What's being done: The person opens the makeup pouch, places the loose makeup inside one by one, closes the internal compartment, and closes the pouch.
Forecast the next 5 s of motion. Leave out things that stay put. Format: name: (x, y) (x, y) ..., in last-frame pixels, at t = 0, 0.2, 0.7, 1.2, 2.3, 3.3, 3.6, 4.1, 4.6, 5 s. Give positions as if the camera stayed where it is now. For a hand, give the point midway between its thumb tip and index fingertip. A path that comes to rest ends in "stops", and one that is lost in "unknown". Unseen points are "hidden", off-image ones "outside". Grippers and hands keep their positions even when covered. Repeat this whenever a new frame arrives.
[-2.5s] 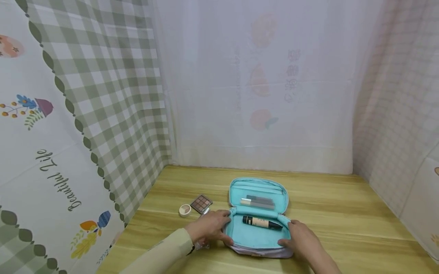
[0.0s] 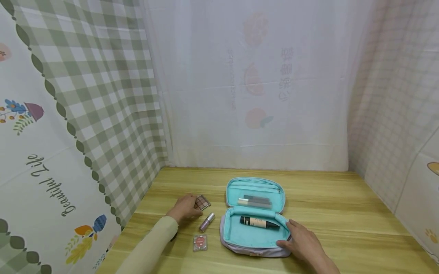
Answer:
nine-color eyeshadow palette: (202, 203) (202, 203) (202, 201) (208, 199) (237, 215) (256, 232) (258, 229) (264, 233) (271, 233) (273, 234)
left hand: (203, 209) (203, 209) (203, 203) (210, 202) (240, 217) (259, 234) (262, 233) (267, 236) (276, 237) (278, 231)

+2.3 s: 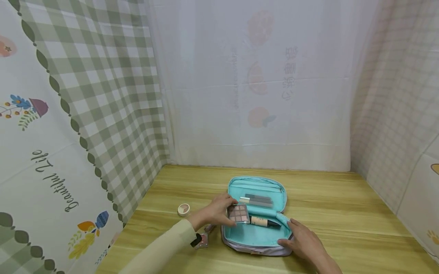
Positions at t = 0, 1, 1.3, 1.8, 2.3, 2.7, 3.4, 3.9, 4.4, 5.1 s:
nine-color eyeshadow palette: (238, 214) (257, 231) (259, 228) (265, 232) (272, 232) stops
left hand: (242, 216) (260, 233) (263, 232) (268, 235) (277, 236) (279, 230) (259, 220) (239, 213) (222, 208) (201, 208)

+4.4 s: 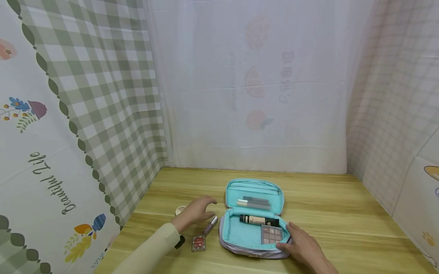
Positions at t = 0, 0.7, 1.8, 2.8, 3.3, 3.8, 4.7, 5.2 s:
round white concealer pot: (180, 210) hidden (182, 211) (184, 208) (194, 204) (205, 204) (231, 216) (247, 223)
left hand: (220, 210) (199, 210) (187, 212) (189, 211) (199, 207) (211, 208) (238, 220) (254, 228)

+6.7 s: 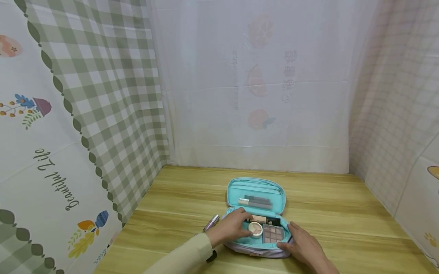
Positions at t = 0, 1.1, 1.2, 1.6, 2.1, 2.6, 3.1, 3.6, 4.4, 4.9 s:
pink blush in clear square case: (200, 241) (200, 241) (200, 241) (200, 241) (200, 240) (200, 240) (200, 240) (201, 237) (215, 224) (227, 221)
left hand: (258, 230) (218, 223) (215, 225) (207, 236) (206, 244) (205, 245) (205, 244) (205, 241) (220, 227) (233, 225)

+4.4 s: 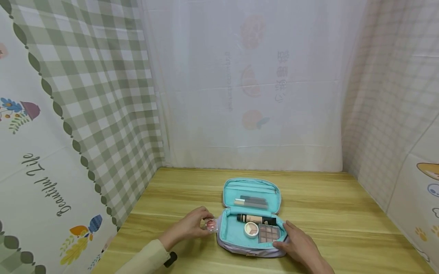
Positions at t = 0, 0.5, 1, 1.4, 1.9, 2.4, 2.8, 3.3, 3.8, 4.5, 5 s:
pink blush in clear square case: (211, 225) (223, 222) (233, 223) (236, 225) stops
left hand: (216, 228) (229, 226) (237, 226) (241, 228) (242, 230) (244, 229) (240, 223) (223, 217) (210, 219) (212, 227) (211, 227)

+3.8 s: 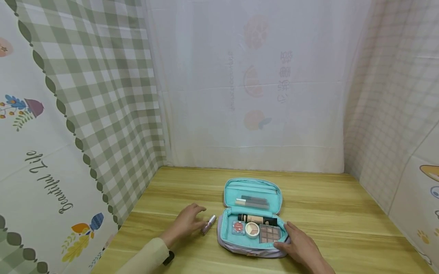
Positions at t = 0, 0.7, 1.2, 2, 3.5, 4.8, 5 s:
metallic lipstick tube: (209, 224) (209, 223) (208, 222) (207, 221) (217, 212) (241, 227) (244, 232)
left hand: (210, 219) (213, 227) (212, 227) (207, 226) (219, 216) (242, 230) (245, 235)

